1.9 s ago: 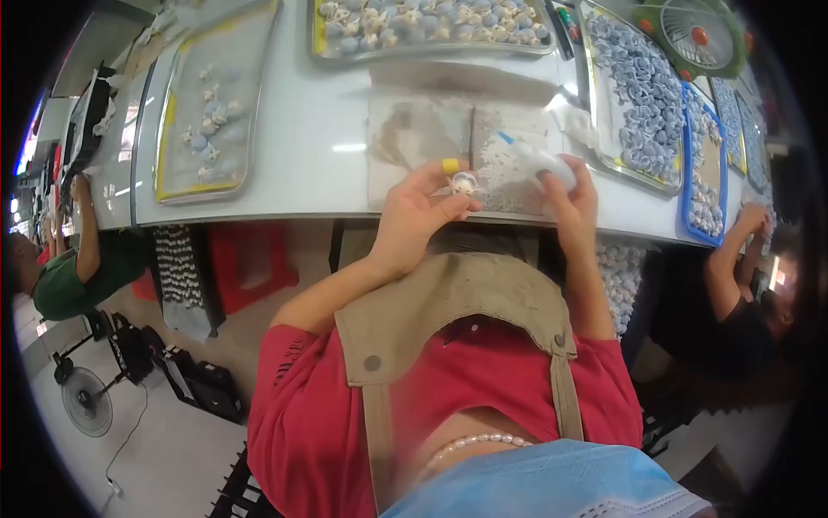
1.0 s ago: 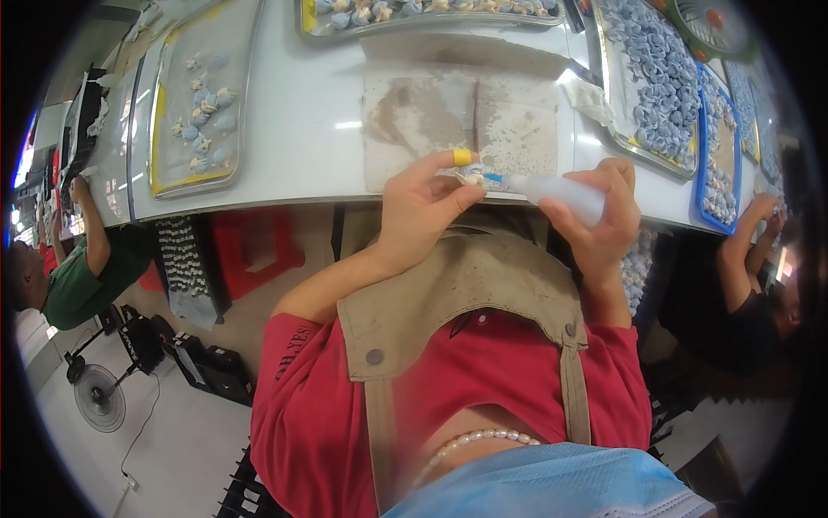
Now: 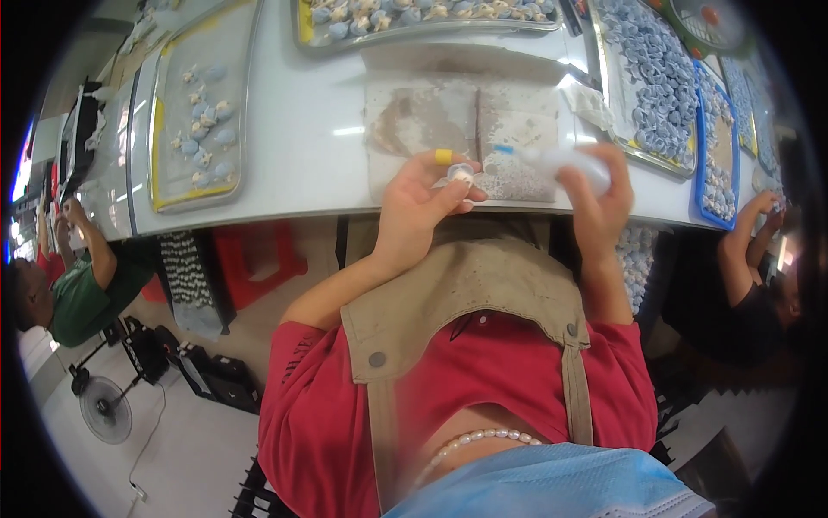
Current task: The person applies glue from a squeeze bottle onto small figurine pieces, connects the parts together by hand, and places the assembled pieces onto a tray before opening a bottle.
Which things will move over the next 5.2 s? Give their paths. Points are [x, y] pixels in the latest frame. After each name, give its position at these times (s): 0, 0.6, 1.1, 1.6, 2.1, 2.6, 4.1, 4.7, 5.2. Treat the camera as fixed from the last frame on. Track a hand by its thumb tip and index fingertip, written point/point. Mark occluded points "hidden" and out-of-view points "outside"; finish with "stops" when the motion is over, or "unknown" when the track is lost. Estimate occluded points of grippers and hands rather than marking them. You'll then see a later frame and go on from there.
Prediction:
white squeeze glue bottle with blue nozzle: [569, 166] [526, 148] [526, 148] [526, 148] [526, 148] [526, 148] [532, 151] [579, 170] [577, 196]
small cream and blue figurine head: [461, 176] [497, 187] [527, 181] [495, 187] [499, 195] [536, 230] hidden hidden hidden
small blue figurine shell piece: hidden hidden [538, 193] [497, 191] [501, 202] [537, 235] hidden hidden hidden
small cream and blue figurine head: hidden hidden hidden hidden hidden hidden hidden [435, 107] [471, 185]
left hand: [464, 188]/[461, 160] [494, 204]/[495, 163] [525, 192]/[524, 160] [497, 197]/[502, 168] [497, 210]/[506, 175] [540, 248]/[543, 214] [337, 18]/[342, 2] [433, 121]/[432, 85] [475, 194]/[477, 163]
right hand: [558, 167]/[576, 155] [644, 125]/[644, 110] [532, 205]/[556, 182] [514, 204]/[519, 195] [510, 208]/[515, 162] [540, 248]/[531, 203] [534, 165]/[543, 131] [572, 180]/[579, 163] [576, 197]/[583, 182]

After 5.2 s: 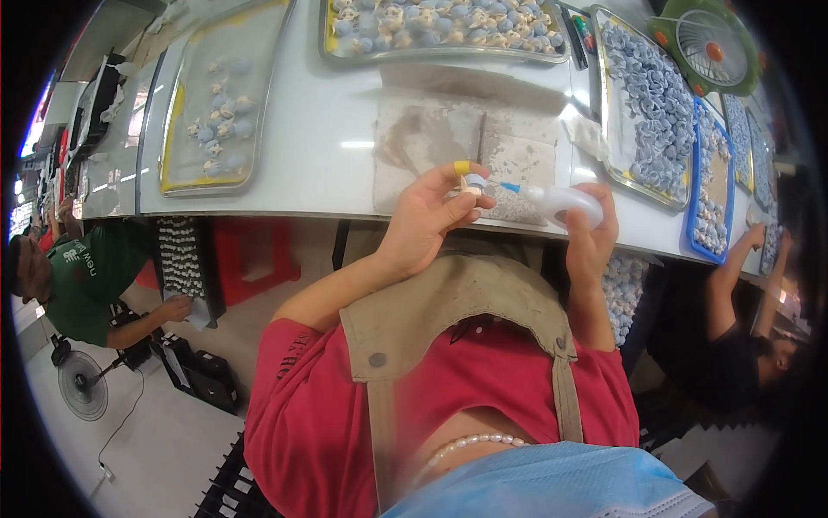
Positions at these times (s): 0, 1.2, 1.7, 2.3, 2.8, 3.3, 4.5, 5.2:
white squeeze glue bottle with blue nozzle: [567, 203] [561, 215] [559, 178] [529, 161] stops
small cream and blue figurine head: [472, 185] [469, 193] [455, 181] [483, 189] [489, 185] [477, 182] [534, 220] hidden
small blue figurine shell piece: hidden hidden hidden hidden [593, 152] [485, 192] [533, 225] hidden
left hand: [475, 193]/[479, 167] [472, 201]/[466, 177] [450, 185]/[451, 165] [472, 189]/[475, 166] [491, 197]/[491, 171] [485, 204]/[483, 164] [536, 237]/[545, 207] [301, 101]/[287, 89]
right hand: [566, 205]/[574, 193] [543, 217]/[569, 206] [549, 178]/[563, 168] [648, 110]/[651, 108] [598, 162]/[596, 145] [500, 198]/[499, 187] [529, 240]/[519, 190] [531, 150]/[543, 116]

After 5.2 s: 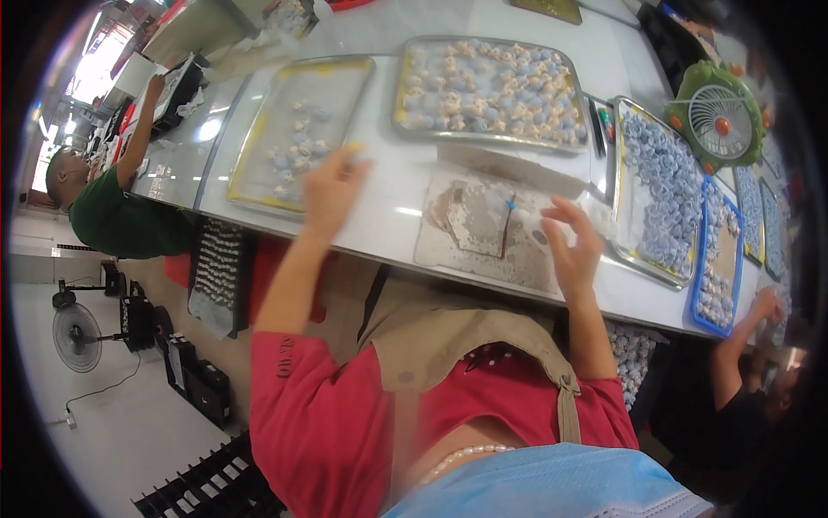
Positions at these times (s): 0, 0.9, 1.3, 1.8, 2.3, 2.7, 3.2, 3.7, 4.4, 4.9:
white squeeze glue bottle with blue nozzle: [538, 231] [541, 236] [567, 241] [568, 270] [566, 281] [560, 278] [558, 255] [557, 236] [544, 226] [544, 226]
small cream and blue figurine head: hidden hidden [470, 187] [493, 253] [498, 262] [496, 260] [496, 260] [495, 258] [508, 266] hidden
left hand: [368, 164]/[358, 152] [422, 93]/[422, 83] [472, 194]/[480, 181] [496, 262]/[499, 236] [499, 274]/[501, 247] [501, 271]/[501, 248] [499, 268]/[499, 247] [489, 261]/[498, 243] [504, 271]/[510, 250] unknown
right hand: [541, 228]/[552, 200] [536, 248]/[553, 229] [561, 250]/[575, 237] [565, 273]/[576, 259] [554, 284]/[577, 271] [549, 281]/[572, 270] unknown

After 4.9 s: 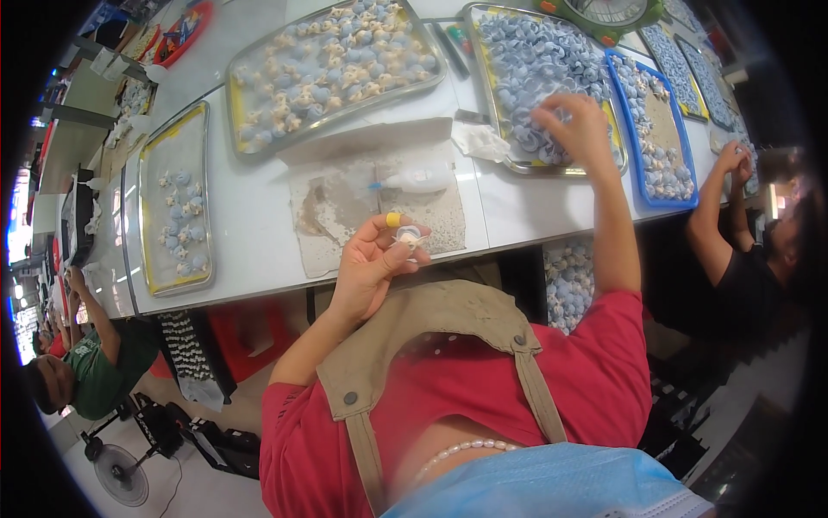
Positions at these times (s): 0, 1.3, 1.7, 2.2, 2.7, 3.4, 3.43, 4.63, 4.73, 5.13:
small cream and blue figurine head: hidden [394, 230] [399, 237] [395, 239] [404, 255] [415, 264] [414, 265] hidden hidden hidden
small blue figurine shell piece: [538, 117] [397, 234] [400, 241] [398, 243] [406, 260] [414, 268] [414, 269] hidden hidden hidden
small cream and blue figurine head: hidden hidden hidden hidden hidden hidden hidden [239, 122] [257, 150] [371, 233]
right hand: [543, 114]/[549, 99] [416, 242]/[415, 225] [422, 251]/[422, 243] [418, 248]/[417, 239] [415, 253]/[406, 210] [425, 271]/[402, 236] [427, 271]/[404, 238] [451, 161]/[450, 142] [442, 165]/[444, 140] [438, 196]/[447, 176]

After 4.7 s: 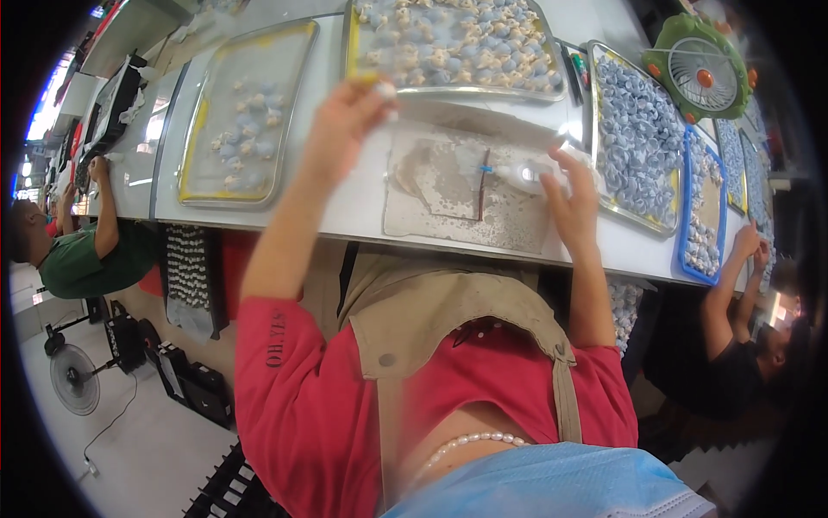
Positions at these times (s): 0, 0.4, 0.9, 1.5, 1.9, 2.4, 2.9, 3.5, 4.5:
white squeeze glue bottle with blue nozzle: [525, 175] [539, 190] [554, 250] [546, 245] [547, 242] [533, 191] [525, 184] stops
small cream and blue figurine head: [384, 92] [473, 213] [470, 227] [468, 226] [471, 226] [462, 223] [482, 227] [495, 232] [497, 243]
small blue figurine shell piece: hidden hidden hidden hidden hidden hidden hidden [513, 238] [498, 247]
left hand: [378, 92]/[384, 81] [469, 213]/[481, 198] [478, 243]/[476, 211] [474, 241]/[474, 212] [477, 235]/[479, 212] [464, 233]/[468, 204] [483, 240]/[490, 210] [499, 244]/[500, 213] [494, 257]/[505, 229]
right hand: [547, 176]/[555, 156] [534, 202]/[544, 187] [545, 249]/[563, 236] [531, 246]/[555, 234] [535, 242]/[558, 233] [532, 193]/[541, 186] [605, 156]/[608, 153] [512, 247]/[521, 223] [507, 247]/[519, 206]

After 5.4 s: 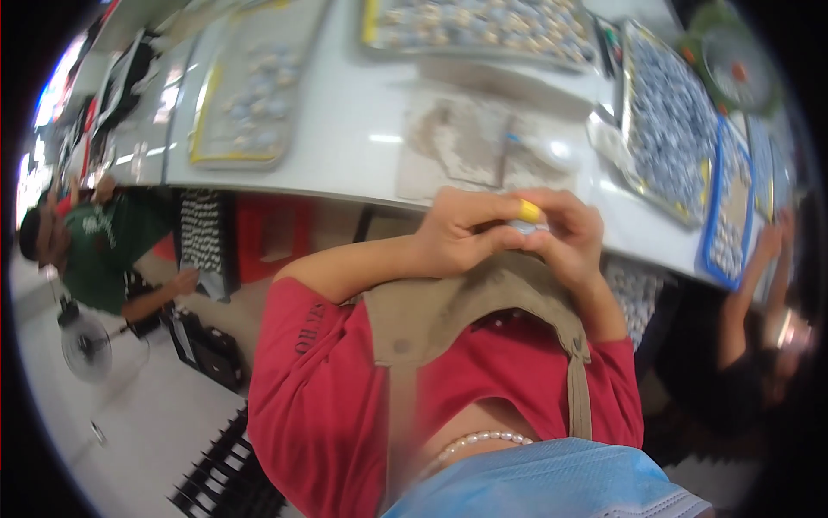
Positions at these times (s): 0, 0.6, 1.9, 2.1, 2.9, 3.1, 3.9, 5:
white squeeze glue bottle with blue nozzle: [552, 153] [552, 153] [575, 221] [562, 219] [564, 215] [563, 214] [541, 164] [541, 164]
small cream and blue figurine head: hidden hidden [484, 191] [480, 192] [480, 192] [475, 189] [501, 199] [491, 194]
left hand: [513, 232]/[527, 212] [323, 35]/[316, 24] [489, 207]/[489, 174] [485, 207]/[484, 175] [485, 205]/[483, 177] [480, 201]/[479, 174] [494, 202]/[505, 185] [490, 204]/[499, 178]
right hand: [521, 233]/[514, 194] [550, 159]/[552, 142] [559, 223]/[583, 208] [546, 221]/[574, 207] [544, 214]/[571, 204] [545, 214]/[572, 203] [638, 158]/[641, 140] [508, 210]/[510, 201]

